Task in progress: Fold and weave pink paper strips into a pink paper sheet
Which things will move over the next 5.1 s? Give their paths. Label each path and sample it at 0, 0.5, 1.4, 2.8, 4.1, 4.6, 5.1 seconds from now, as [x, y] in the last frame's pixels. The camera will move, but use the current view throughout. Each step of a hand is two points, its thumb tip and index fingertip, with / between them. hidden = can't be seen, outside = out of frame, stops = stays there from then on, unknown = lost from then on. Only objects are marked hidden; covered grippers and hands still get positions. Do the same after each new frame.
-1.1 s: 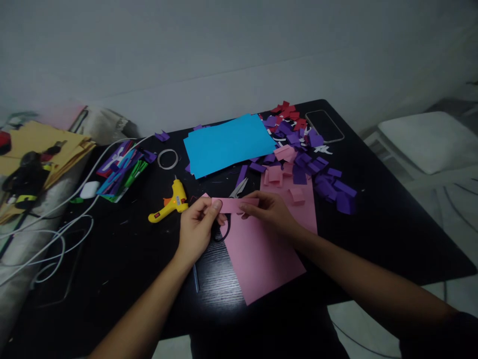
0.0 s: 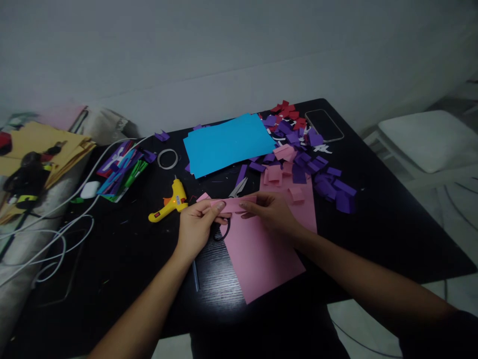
folded pink paper strip: [232, 204] [231, 205] [232, 201] [232, 220] [228, 238] stops
left hand: [226, 202]/[227, 207] [223, 199]/[226, 208] [223, 201]/[218, 197] [233, 212]/[230, 203] [232, 216]/[232, 213] stops
right hand: [238, 203]/[237, 202] [238, 203]/[238, 201] [237, 207]/[244, 200] [239, 214]/[232, 202] [240, 220]/[228, 217] [239, 217]/[231, 217] [238, 220]/[224, 216]

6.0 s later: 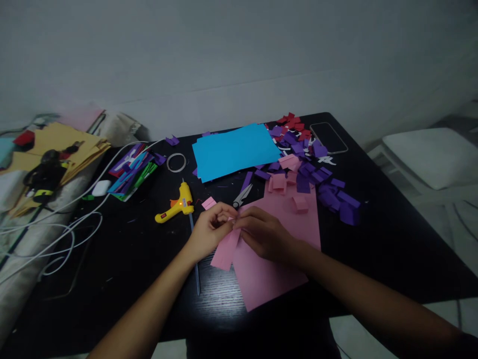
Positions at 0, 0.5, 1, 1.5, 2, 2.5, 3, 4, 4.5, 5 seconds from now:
folded pink paper strip: [226, 247] [223, 249] [222, 252] [221, 254] [220, 254] [226, 248] [242, 239] [243, 239] [237, 242] [226, 243]
left hand: [238, 223]/[237, 217] [239, 223]/[238, 223] [241, 226]/[239, 226] [241, 228]/[239, 226] [240, 228]/[240, 226] [240, 225]/[240, 222] [241, 222]/[238, 220] [239, 221]/[238, 217] stops
right hand: [243, 227]/[234, 231] [244, 231]/[232, 236] [245, 237]/[227, 240] [240, 244]/[229, 242] [238, 245]/[227, 244] [243, 235]/[235, 234] [245, 228]/[236, 226] [239, 219]/[239, 215] [241, 219]/[242, 217] [239, 223]/[245, 225]

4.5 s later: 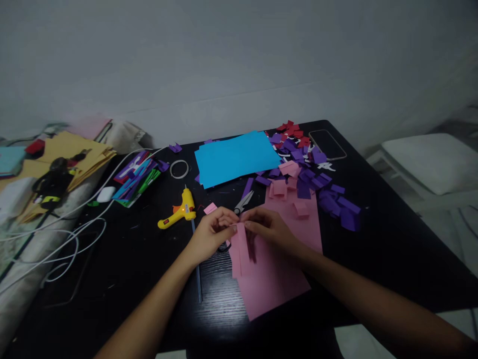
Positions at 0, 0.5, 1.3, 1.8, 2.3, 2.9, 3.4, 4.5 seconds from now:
folded pink paper strip: [239, 248] [228, 249] [233, 213] [230, 213] [231, 212] [231, 214] [236, 213] [242, 206]
left hand: [242, 227]/[238, 222] [242, 226]/[237, 221] [233, 220]/[234, 219] [227, 220]/[232, 221] [225, 223]/[234, 223] [224, 224]/[234, 225] [221, 222]/[234, 223] [239, 224]/[238, 231]
right hand: [243, 224]/[243, 223] [240, 229]/[246, 231] [245, 213]/[250, 217] [242, 223]/[247, 227] [241, 223]/[245, 230] [242, 224]/[244, 233] [239, 222]/[241, 230] [244, 227]/[245, 226]

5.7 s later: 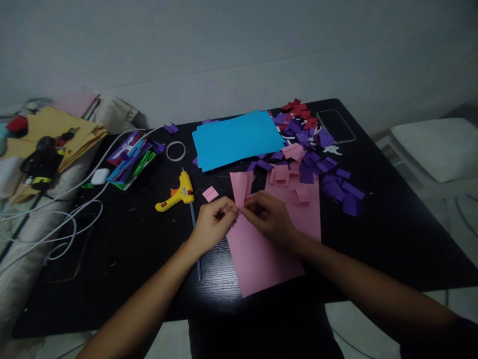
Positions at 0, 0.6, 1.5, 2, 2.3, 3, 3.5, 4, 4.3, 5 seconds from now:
left hand: [237, 207]/[237, 216] [238, 206]/[237, 215] [239, 202]/[237, 211] [242, 207]/[236, 213] [239, 203]/[237, 213] [242, 207]/[237, 212] [240, 206]/[237, 212] [241, 205]/[238, 199] stops
right hand: [242, 208]/[247, 214] [242, 208]/[244, 212] [243, 206]/[239, 206] [243, 208]/[238, 207] [243, 207]/[239, 208] stops

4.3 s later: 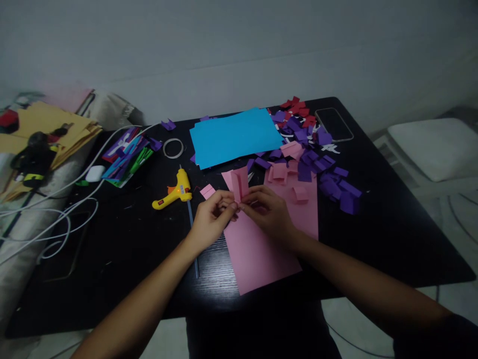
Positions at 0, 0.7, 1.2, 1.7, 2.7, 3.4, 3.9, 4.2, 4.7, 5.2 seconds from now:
folded pink paper strip: [238, 184] [240, 186] [237, 185] [235, 188] [237, 195] [238, 198] [236, 199] stops
right hand: [241, 203]/[242, 205] [240, 205]/[240, 207] [240, 205]/[235, 205] [240, 206]/[242, 205] [238, 207]/[245, 191] [238, 202]/[242, 201] [238, 211]/[241, 202] stops

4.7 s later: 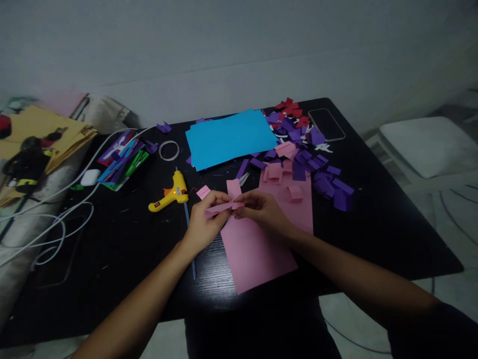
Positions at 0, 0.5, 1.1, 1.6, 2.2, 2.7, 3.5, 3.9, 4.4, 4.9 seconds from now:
right hand: [234, 213]/[235, 204] [233, 214]/[235, 204] [232, 214]/[235, 203] [232, 212]/[236, 196] stops

